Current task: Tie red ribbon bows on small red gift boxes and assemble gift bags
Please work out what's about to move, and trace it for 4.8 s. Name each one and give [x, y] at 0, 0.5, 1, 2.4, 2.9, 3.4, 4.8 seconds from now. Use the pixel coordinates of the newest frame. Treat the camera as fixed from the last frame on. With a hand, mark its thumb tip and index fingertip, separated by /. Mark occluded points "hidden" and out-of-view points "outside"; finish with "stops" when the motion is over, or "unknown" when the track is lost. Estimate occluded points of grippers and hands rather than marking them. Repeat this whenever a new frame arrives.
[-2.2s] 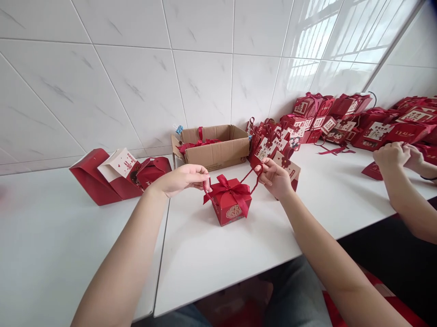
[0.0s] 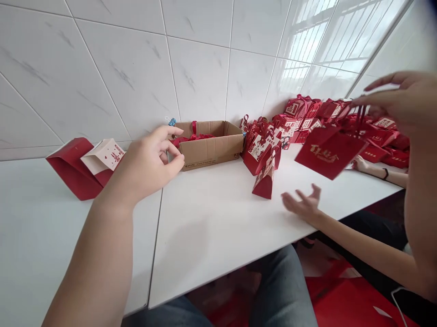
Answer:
red hexagonal gift box with ribbon bow: hidden [326, 172] hidden [355, 155] stops
red and cream cartoon couple gift box: [104, 160] [104, 160] [104, 160] [109, 161] [111, 139] [220, 179] [211, 184]
left hand: [182, 160]/[184, 137] [184, 161]/[188, 140] [167, 158]/[173, 141] [119, 150]/[110, 164] [94, 116]/[80, 110] [213, 164]/[204, 145] unknown

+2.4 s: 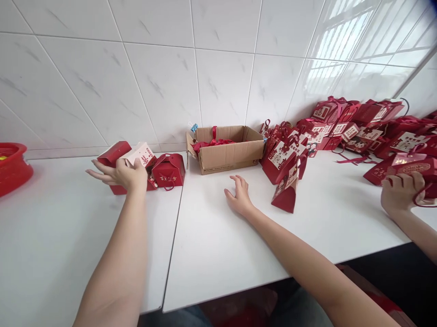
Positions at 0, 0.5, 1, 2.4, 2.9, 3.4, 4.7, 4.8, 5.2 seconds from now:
red and cream cartoon couple gift box: [140, 162] [144, 143] [242, 186] [233, 185] stops
tan handle strap: hidden hidden hidden hidden hidden hidden [244, 147] [244, 145] [247, 129]
left hand: [149, 153]/[141, 165] [131, 124]/[121, 119] [233, 170]/[224, 150] unknown
right hand: [227, 190]/[229, 178] [233, 182]/[241, 167] [248, 171]/[263, 155] [253, 168]/[243, 178] [257, 149]/[251, 147] [248, 161]/[242, 158] [250, 143]/[250, 141] [252, 140]/[251, 138] [269, 123]/[270, 121]

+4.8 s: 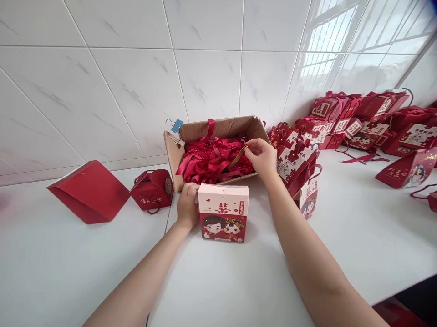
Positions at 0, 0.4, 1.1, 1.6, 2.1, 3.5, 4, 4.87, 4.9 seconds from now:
tan handle strap: [238, 155] [239, 138] [247, 230] [255, 266] [228, 247] [227, 255] [221, 233] [244, 223] [244, 224]
left hand: [202, 196]/[202, 190] [201, 194]/[200, 189] [192, 174]/[188, 194] [244, 272]/[247, 274] [220, 224]/[228, 237] [212, 196]/[216, 208] [217, 198]/[216, 216] [214, 196]/[210, 191] [214, 196]/[209, 191]
right hand: [247, 149]/[246, 146] [265, 129]/[267, 126] [285, 200]/[291, 216] [281, 272]/[275, 315] [245, 237]/[247, 254] [236, 205]/[205, 186] [236, 220]/[225, 207] [245, 216]/[238, 220] [244, 215]/[237, 220]

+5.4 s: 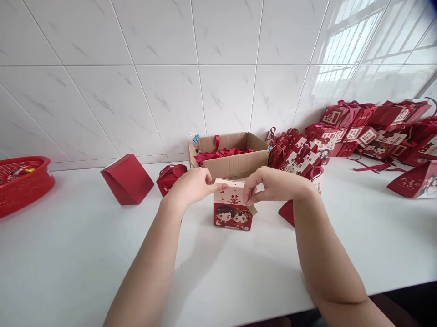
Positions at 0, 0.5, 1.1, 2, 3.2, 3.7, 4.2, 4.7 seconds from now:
tan handle strap: [251, 207] [251, 206] [250, 205] [250, 197] [245, 199] [225, 182] [218, 177] [221, 167]
left hand: [228, 185]/[212, 186] [225, 180]/[222, 176] [231, 183]/[233, 185] [235, 183]/[231, 189] [239, 193]/[225, 185] [221, 187]/[217, 187] [210, 174]/[206, 176] [209, 164]/[213, 157]
right hand: [251, 201]/[246, 207] [250, 201]/[245, 205] [247, 198]/[242, 200] [246, 187]/[241, 190] [238, 183]/[241, 181] [238, 184]/[237, 176] [237, 184]/[236, 177] [242, 183]/[240, 177]

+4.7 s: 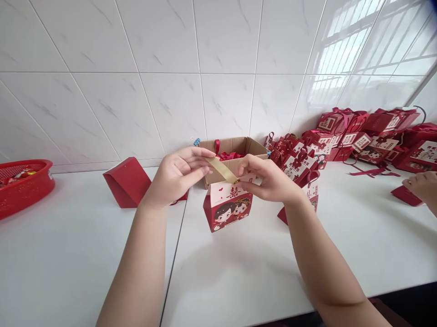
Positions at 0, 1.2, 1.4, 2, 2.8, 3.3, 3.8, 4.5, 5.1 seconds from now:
red and cream cartoon couple gift box: [229, 204] [230, 210] [231, 211] [227, 202] [227, 212] [236, 210] [241, 188] [240, 196] [245, 203]
tan handle strap: [223, 170] [238, 192] [239, 193] [237, 190] [247, 197] [247, 182] [239, 199] [244, 199] [252, 172]
left hand: [211, 167]/[215, 160] [239, 182]/[239, 177] [241, 184]/[242, 178] [242, 181]/[243, 179] [242, 190]/[252, 186] [246, 196]/[249, 163] [235, 190]/[244, 178] [236, 188]/[257, 173] [245, 184]/[237, 138]
right hand: [242, 185]/[241, 179] [261, 190]/[268, 208] [260, 188]/[264, 202] [253, 182]/[246, 189] [259, 185]/[253, 194] [258, 178]/[255, 182] [252, 189]/[250, 181] [258, 191]/[246, 190] [255, 182]/[250, 182]

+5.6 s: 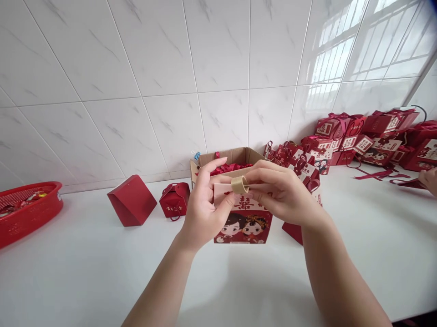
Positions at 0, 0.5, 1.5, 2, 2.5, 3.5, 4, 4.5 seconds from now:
red and cream cartoon couple gift box: [242, 214] [239, 202] [237, 229] [288, 213] hidden [335, 182] stops
tan handle strap: [239, 184] [237, 188] [221, 180] [291, 156] hidden [334, 163] stops
cartoon couple gift box with red ribbon: [295, 229] [295, 229] [295, 229] [295, 229] [295, 229] [317, 214] [326, 216] [326, 216]
left hand: [240, 192]/[227, 161] [233, 194]/[231, 177] [221, 183]/[222, 180] [210, 182]/[198, 159] [186, 185]/[185, 177] unknown
right hand: [251, 190]/[241, 183] [252, 192]/[249, 188] [231, 202]/[241, 197] [292, 195]/[303, 188] unknown

